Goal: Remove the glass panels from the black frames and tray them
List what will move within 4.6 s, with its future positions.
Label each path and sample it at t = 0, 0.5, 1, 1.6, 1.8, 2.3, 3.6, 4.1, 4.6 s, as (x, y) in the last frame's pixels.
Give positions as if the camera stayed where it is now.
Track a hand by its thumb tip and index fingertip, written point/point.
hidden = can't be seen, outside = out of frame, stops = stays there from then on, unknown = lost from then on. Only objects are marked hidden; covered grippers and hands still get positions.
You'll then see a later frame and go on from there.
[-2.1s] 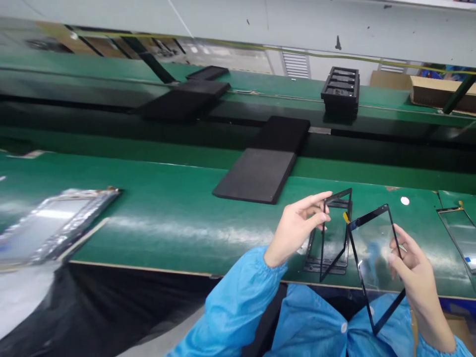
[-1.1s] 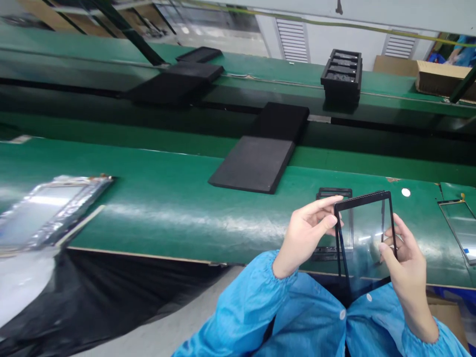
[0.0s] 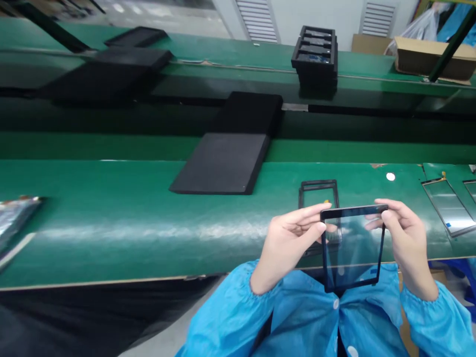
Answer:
black-bordered glass panel: (353, 248) (358, 252) (347, 237) (347, 239) (347, 240) (344, 244) (361, 245) (356, 235) (356, 242)
thin black frame: (353, 248) (358, 252) (347, 237) (347, 239) (347, 240) (344, 244) (361, 245) (356, 235) (355, 242)
left hand: (330, 223)/(331, 206) (344, 233)/(351, 214) (319, 220)/(312, 203) (315, 226)/(306, 208) (317, 226)/(307, 209) (351, 228)/(358, 224) (348, 223)/(347, 199) (333, 216)/(328, 205) (354, 225)/(360, 223)
right hand: (381, 209)/(374, 202) (364, 217)/(358, 215) (400, 214)/(387, 223) (399, 215)/(390, 227) (400, 215)/(391, 229) (381, 232)/(378, 223) (374, 212)/(365, 223) (409, 216)/(399, 205) (387, 229)/(383, 226)

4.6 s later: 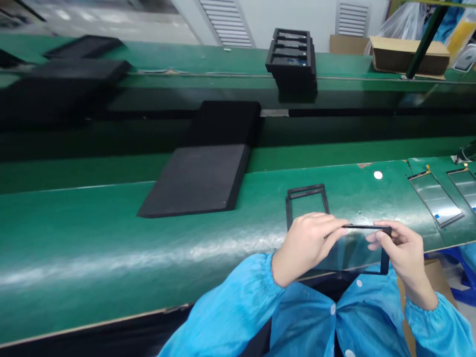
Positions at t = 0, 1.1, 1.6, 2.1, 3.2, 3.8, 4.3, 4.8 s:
black-bordered glass panel: (344, 249) (193, 183) stops
thin black frame: (344, 249) (193, 184) (189, 184) stops
black-bordered glass panel: (437, 198) (437, 198) (392, 211) (377, 243) (359, 246) (356, 243) (352, 241) (347, 245)
thin black frame: (308, 210) (308, 210) (302, 225) (287, 227) (329, 243) (338, 249) (337, 248) (343, 246)
left hand: (342, 230)/(349, 226) (160, 187)/(139, 172) (312, 210)/(324, 208) (280, 206)/(288, 193) (318, 219)/(318, 196) (324, 226)/(324, 203) stops
right hand: (376, 230)/(373, 227) (351, 227)/(345, 223) (382, 220)/(387, 205) (380, 260)/(368, 240) (375, 242)/(385, 217) (371, 241)/(381, 215) (369, 241)/(379, 215) (368, 242)/(376, 216)

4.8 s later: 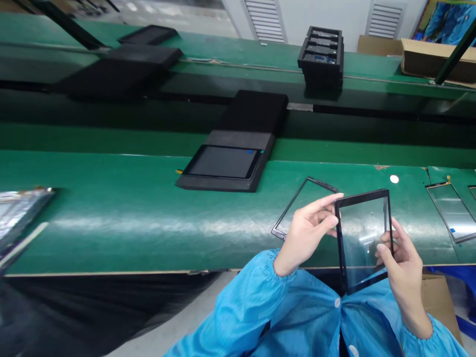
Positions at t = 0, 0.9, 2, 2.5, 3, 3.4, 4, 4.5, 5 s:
black-bordered glass panel: (365, 241) (365, 242) (385, 265) (374, 245) (373, 241) (370, 248) (390, 260) (394, 260) (386, 237)
thin black frame: (364, 240) (365, 242) (379, 265) (368, 247) (366, 243) (366, 249) (383, 262) (388, 261) (381, 239)
left hand: (342, 217)/(342, 196) (343, 214)/(340, 192) (359, 247)/(374, 226) (340, 223)/(327, 212) (333, 220)/(326, 210) (367, 233)/(373, 233) (361, 229)/(362, 228) (365, 251)/(373, 218) (344, 216)/(337, 205)
right hand: (380, 244)/(391, 220) (380, 245)/(390, 219) (373, 233)/(365, 224) (413, 226)/(398, 248) (411, 231)/(399, 226) (397, 240)/(389, 234) (409, 223)/(387, 228) (375, 232)/(367, 240) (416, 235)/(409, 223)

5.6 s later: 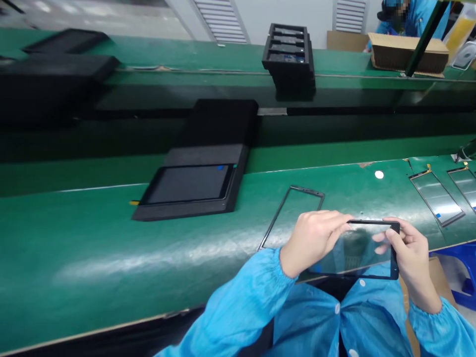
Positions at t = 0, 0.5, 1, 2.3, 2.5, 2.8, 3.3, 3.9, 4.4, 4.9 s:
black-bordered glass panel: (351, 250) (252, 177) (205, 147) (209, 148) stops
thin black frame: (351, 250) (253, 178) (205, 148) stops
black-bordered glass panel: (437, 197) (437, 197) (437, 197) (391, 242) (375, 248) (373, 250) (369, 246) (368, 247) (366, 243) (367, 261)
thin black frame: (292, 220) (292, 220) (292, 220) (359, 237) (364, 237) (364, 236) (367, 248) (367, 247) (366, 244) (369, 261)
left hand: (349, 225)/(353, 221) (208, 168)/(197, 150) (180, 132)/(168, 128) (340, 211)/(339, 195) (342, 218)/(342, 199) (345, 223)/(345, 203) (346, 224)/(344, 205) (344, 222)/(342, 203) (344, 220)/(341, 203) (346, 236)/(342, 220)
right hand: (384, 226)/(382, 222) (366, 203)/(363, 197) (363, 213)/(359, 210) (407, 242)/(415, 222) (390, 246)/(398, 224) (387, 247)/(395, 224) (384, 247)/(394, 222) (383, 247)/(393, 221) (384, 245)/(391, 222) (399, 221)/(392, 219)

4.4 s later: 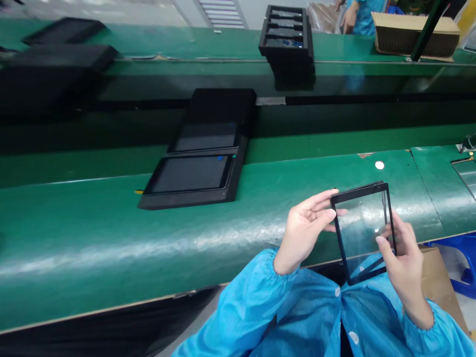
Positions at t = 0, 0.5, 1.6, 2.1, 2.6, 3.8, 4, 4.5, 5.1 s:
black-bordered glass panel: (363, 233) (376, 249) (368, 242) (367, 244) (367, 245) (382, 251) (372, 243) (360, 242) (322, 251)
thin black frame: (363, 233) (362, 250) (354, 246) (353, 247) (360, 246) (366, 252) (362, 243) (358, 241) (335, 248)
left hand: (340, 209)/(338, 192) (341, 225)/(339, 210) (333, 220)/(321, 211) (331, 222)/(319, 213) (360, 227)/(367, 225) (359, 243)/(367, 214) (347, 223)/(345, 208) (342, 218)/(348, 204) (334, 226)/(344, 220)
right hand: (382, 235)/(390, 213) (396, 211)/(390, 209) (410, 217)/(396, 236) (411, 218)/(395, 232) (393, 231)/(389, 225) (373, 224)/(365, 226) (414, 211)/(400, 203) (393, 223)/(390, 218) (365, 222)/(365, 219)

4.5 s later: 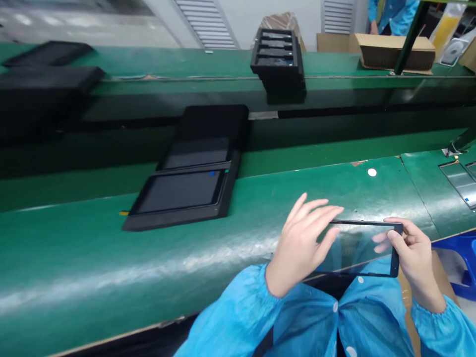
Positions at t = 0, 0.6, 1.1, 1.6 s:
black-bordered glass panel: (353, 249) (329, 258) (301, 251) (293, 226)
thin black frame: (353, 249) (329, 258) (301, 251) (293, 226)
left hand: (336, 227)/(341, 212) (328, 235)/(339, 229) (241, 239)/(254, 221) (216, 253)/(247, 221)
right hand: (386, 228)/(383, 223) (359, 229)/(359, 226) (350, 211)/(350, 197) (338, 207)/(344, 199)

